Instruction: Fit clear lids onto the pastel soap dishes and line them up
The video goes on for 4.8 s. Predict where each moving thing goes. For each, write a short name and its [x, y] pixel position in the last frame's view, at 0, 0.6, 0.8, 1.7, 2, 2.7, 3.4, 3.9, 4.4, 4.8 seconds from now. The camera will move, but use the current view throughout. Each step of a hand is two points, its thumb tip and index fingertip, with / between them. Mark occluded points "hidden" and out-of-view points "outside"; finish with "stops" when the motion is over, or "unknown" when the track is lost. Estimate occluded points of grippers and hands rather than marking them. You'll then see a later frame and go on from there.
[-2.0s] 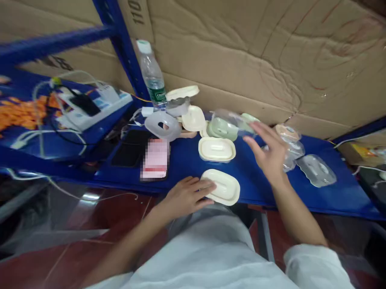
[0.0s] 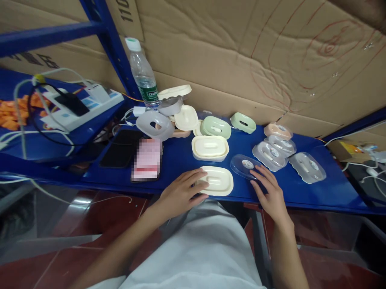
cream soap dish base: [216, 181] [213, 181] [213, 182] [208, 176] [205, 174] [212, 185] [213, 180] hidden hidden hidden
clear lid with sticker: [246, 165] hidden hidden hidden [252, 166] [252, 166] [248, 164] [214, 175] [213, 176] [266, 171]
cream soap dish base: [210, 147] [218, 137] [229, 156] [244, 162] [241, 148] stops
gray slotted soap dish: [210, 159] [210, 159] [210, 159] [210, 159] [207, 147] [213, 173] [213, 179] [212, 179] [214, 179] [264, 174]
left hand: [206, 195]/[210, 186] [205, 194]/[205, 190] [203, 194]/[205, 185] [198, 188]/[199, 186] [197, 186]/[199, 174] [203, 190]/[209, 177] [202, 189]/[206, 178] [203, 190]/[205, 169] [203, 190]/[203, 167] [201, 184]/[204, 173]
right hand: [253, 183]/[250, 171] [226, 154]/[226, 154] [246, 159]/[244, 156] [262, 158]/[258, 153] [220, 160]/[215, 150] [218, 193]/[215, 183] [253, 178]/[253, 165] [223, 193]/[218, 179] [221, 195]/[218, 181] [266, 187]/[270, 175]

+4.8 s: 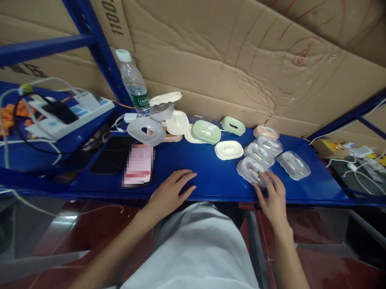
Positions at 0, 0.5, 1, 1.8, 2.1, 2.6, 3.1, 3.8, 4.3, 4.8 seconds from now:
clear lid with sticker: [253, 169] [266, 172] [282, 179] [281, 147] [278, 135] stops
cream soap dish base: [229, 150] [229, 150] [229, 150] [229, 150] [229, 150] [214, 159] [202, 165] [199, 176] hidden hidden
gray slotted soap dish: [253, 173] [265, 176] [281, 182] [279, 152] [277, 139] stops
green slotted soap dish: [206, 132] [206, 132] [206, 132] [206, 132] [206, 132] [206, 132] [208, 140] [198, 167] stops
clear lid with sticker: hidden hidden hidden hidden hidden hidden [201, 122] [201, 122] [203, 123] [208, 151]
left hand: [194, 186]/[196, 175] [193, 185]/[196, 179] [193, 185]/[195, 180] [194, 185]/[196, 180] [193, 185]/[196, 180] [193, 185]/[197, 177] [194, 184]/[194, 170] [191, 181]/[194, 178] [190, 182]/[196, 177] [191, 180]/[186, 159]
right hand: [256, 185]/[260, 173] [268, 186]/[272, 176] [276, 193]/[287, 180] [270, 160]/[278, 146] [274, 136]/[282, 128] [216, 155]/[210, 146] [219, 153]/[213, 147] [210, 172]/[204, 166] [201, 126]/[201, 122] [218, 165]/[215, 153]

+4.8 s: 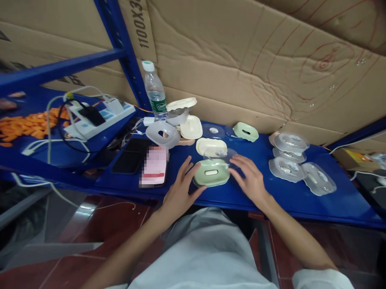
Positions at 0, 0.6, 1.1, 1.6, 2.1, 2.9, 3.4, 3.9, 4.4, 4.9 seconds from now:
green slotted soap dish: [211, 173] [212, 174] [246, 159] [258, 156] stops
cream soap dish base: [211, 148] [211, 148] [211, 148] [207, 172] [217, 177] [209, 172] [213, 175] [220, 174] [214, 174] [215, 177]
green slotted soap dish: [245, 132] [245, 132] [245, 132] [245, 132] [245, 132] [245, 132] [246, 132] [241, 135] [213, 161] [207, 166]
clear lid with sticker: [222, 157] [212, 170] [248, 156] [260, 153] stops
left hand: [203, 185]/[200, 164] [203, 186]/[203, 171] [202, 186]/[204, 170] [202, 185]/[205, 171] [201, 189]/[207, 181] [199, 183]/[204, 179] [199, 185]/[206, 181] [200, 183]/[203, 169] [200, 180]/[192, 159] [199, 180]/[198, 169]
right hand: [231, 172]/[229, 160] [223, 187]/[217, 178] [261, 168]/[254, 157] [213, 162]/[211, 163] [213, 143]/[209, 132] [216, 142]/[216, 129] [239, 143]/[242, 131] [236, 146]/[234, 136] [208, 168]/[203, 161] [213, 177]/[206, 167]

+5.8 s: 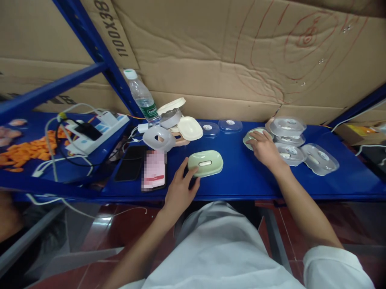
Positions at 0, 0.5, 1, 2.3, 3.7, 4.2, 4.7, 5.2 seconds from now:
green slotted soap dish: [205, 163] [206, 165] [206, 168] [237, 133] stops
clear lid with sticker: [230, 125] [227, 133] [198, 162] [238, 130] stops
clear lid with sticker: [209, 128] [209, 128] [209, 128] [209, 132] [238, 155] stops
gray slotted soap dish: [159, 139] [159, 139] [159, 139] [159, 139] [206, 165] [183, 160] [211, 167] [216, 174]
cream soap dish base: [190, 128] [190, 128] [190, 128] [190, 128] [197, 122] [215, 163] [220, 186] [219, 188]
left hand: [197, 178]/[198, 168] [199, 179]/[199, 171] [198, 181]/[190, 161] [198, 181]/[201, 169] [204, 180]/[210, 171] [182, 180]/[189, 171] [215, 180]/[217, 172] [211, 191]/[212, 175]
right hand: [255, 146]/[246, 143] [226, 146]/[225, 133] [218, 176]/[205, 163] [201, 145]/[201, 129] [200, 136]/[199, 128] [213, 178]/[209, 174] [228, 179]/[226, 163] [224, 187]/[221, 173]

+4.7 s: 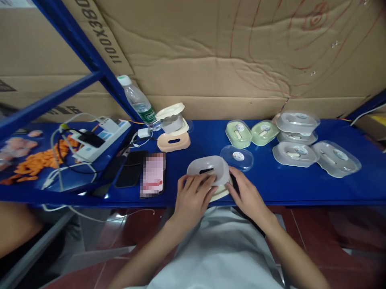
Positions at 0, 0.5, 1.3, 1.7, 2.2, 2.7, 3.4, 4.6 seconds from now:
clear lid with sticker: [237, 157] [237, 157] [234, 157] [212, 177] [236, 169] [260, 146] stops
gray slotted soap dish: [208, 173] [214, 180] [213, 177] [212, 181] [237, 172] [259, 150] stops
cream soap dish base: [170, 111] [170, 111] [170, 111] [170, 111] [170, 111] [170, 111] [187, 120] [215, 161]
cream soap dish base: [181, 128] [181, 128] [181, 128] [181, 128] [181, 128] [181, 128] hidden [206, 142]
left hand: [214, 186]/[216, 177] [210, 197]/[210, 180] [201, 191]/[196, 169] [201, 194]/[198, 171] [201, 194]/[204, 178] [189, 184]/[194, 172] [188, 135]/[191, 131] [196, 156]/[206, 151]
right hand: [229, 185]/[226, 167] [224, 193]/[221, 178] [245, 172]/[243, 156] [228, 192]/[218, 177] [251, 180]/[245, 168] [249, 171]/[250, 153] [246, 173]/[244, 159] [228, 182]/[224, 170]

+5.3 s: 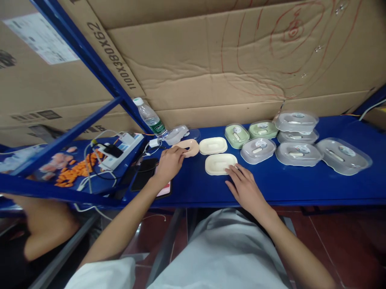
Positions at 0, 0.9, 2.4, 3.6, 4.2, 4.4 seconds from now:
gray slotted soap dish: [176, 135] [176, 135] [216, 145] [195, 155] [199, 150] [195, 154]
peach slotted soap dish: [188, 149] [222, 167] [222, 171] [228, 162] stops
clear lid with sticker: [192, 134] [192, 134] [204, 137] stops
left hand: [183, 154]/[186, 152] [215, 180]/[218, 171] [215, 156]/[216, 150] [194, 168]/[196, 160] [203, 162]/[202, 151] [200, 165]/[201, 157]
right hand: [227, 181]/[224, 170] [232, 178]/[227, 170] [231, 181]/[230, 173] [230, 168]/[235, 164] [227, 172]/[225, 163] [229, 171]/[227, 163]

